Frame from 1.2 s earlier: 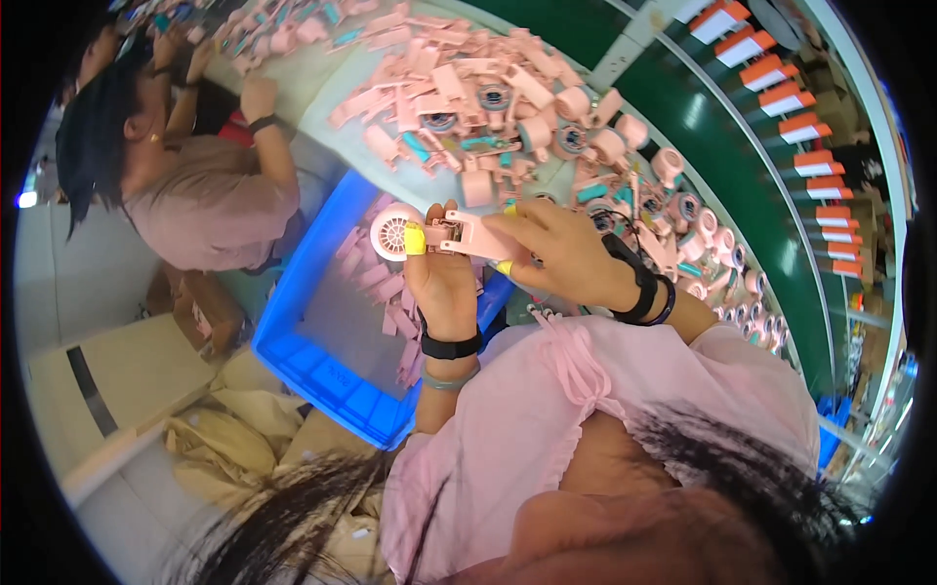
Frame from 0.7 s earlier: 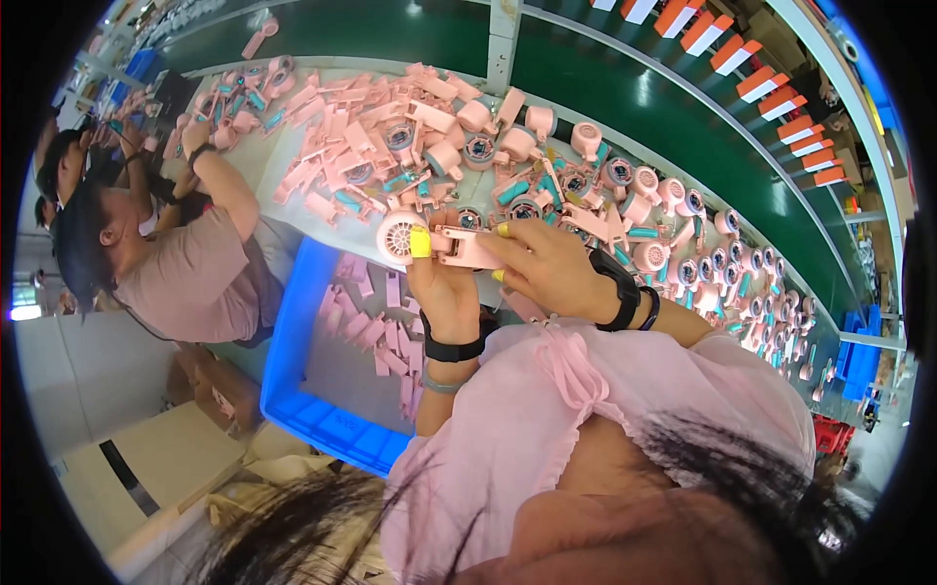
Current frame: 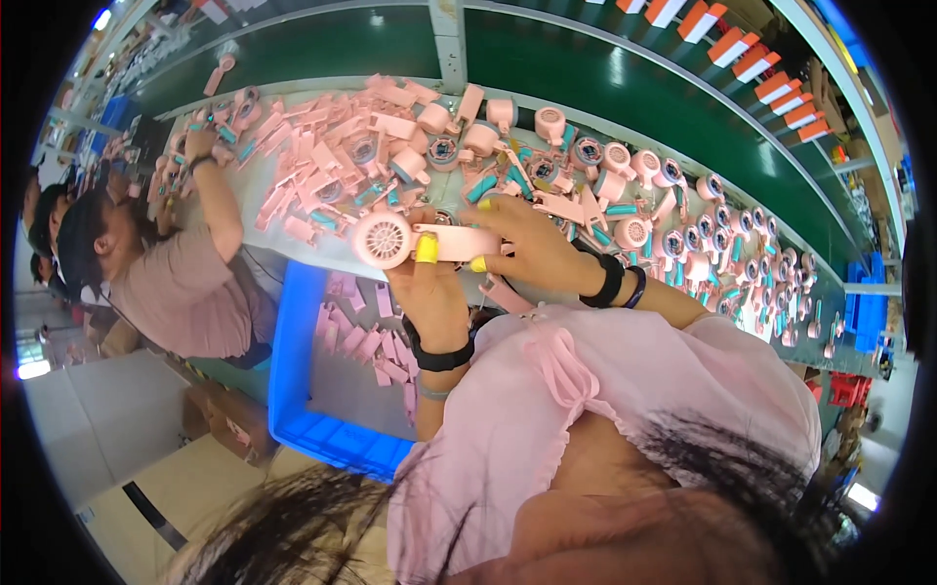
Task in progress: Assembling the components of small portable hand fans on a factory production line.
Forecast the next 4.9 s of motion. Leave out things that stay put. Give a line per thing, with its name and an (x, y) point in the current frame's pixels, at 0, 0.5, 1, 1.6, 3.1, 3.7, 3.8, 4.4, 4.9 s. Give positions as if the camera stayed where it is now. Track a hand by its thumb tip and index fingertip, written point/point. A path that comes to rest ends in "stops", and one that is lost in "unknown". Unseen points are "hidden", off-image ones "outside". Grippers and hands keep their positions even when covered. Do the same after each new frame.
pink hand fan: (422, 241) (571, 222) (668, 230) (707, 212) (605, 59) (586, 31) (583, 56) stops
pink fan handle with teal battery: (505, 295) (505, 295) (505, 295) (505, 295) (505, 295) (505, 295) (505, 295) (505, 295) (493, 279)
left hand: (431, 236)/(399, 211) (414, 251)/(401, 199) (472, 257)/(444, 182) (505, 245)/(476, 165) (540, 84)/(538, 76) (524, 76)/(520, 64) (515, 114)/(526, 101) (459, 310)/(458, 302) (503, 288)/(477, 277)
right hand: (488, 249)/(470, 214) (509, 285)/(502, 245) (572, 281)/(553, 253) (593, 254)/(581, 220) (595, 184)/(581, 182) (584, 207)/(574, 207) (580, 214)/(569, 216) (548, 263)/(540, 266) (538, 278)/(533, 282)

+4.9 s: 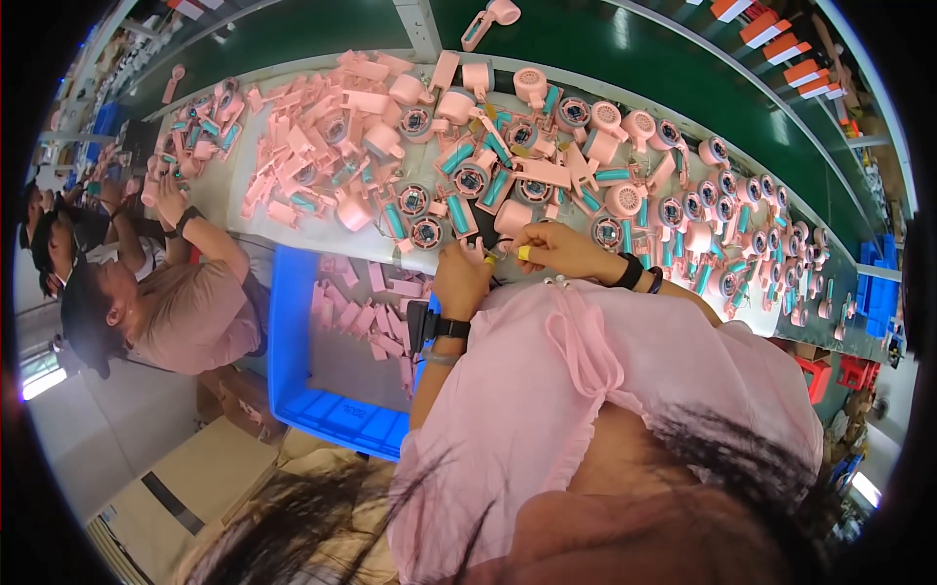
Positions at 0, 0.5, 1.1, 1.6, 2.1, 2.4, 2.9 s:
pink fan handle with teal battery: (473, 253) (464, 251) (497, 253) (508, 267) (500, 282) stops
thin black cable: hidden (491, 265) (536, 261) (522, 254) (512, 261) (506, 259) hidden
left hand: (487, 260)/(461, 250) (474, 259)/(459, 242) (490, 266)/(486, 238) (498, 279)/(499, 251) (474, 277)/(484, 261) (465, 266)/(477, 256) (474, 260)/(488, 260)
right hand: (517, 251)/(514, 255) (517, 253)/(503, 239) (567, 275)/(568, 271) (542, 246)/(536, 243) (512, 221)/(505, 227) (500, 218)/(492, 226) (503, 260)/(488, 271)

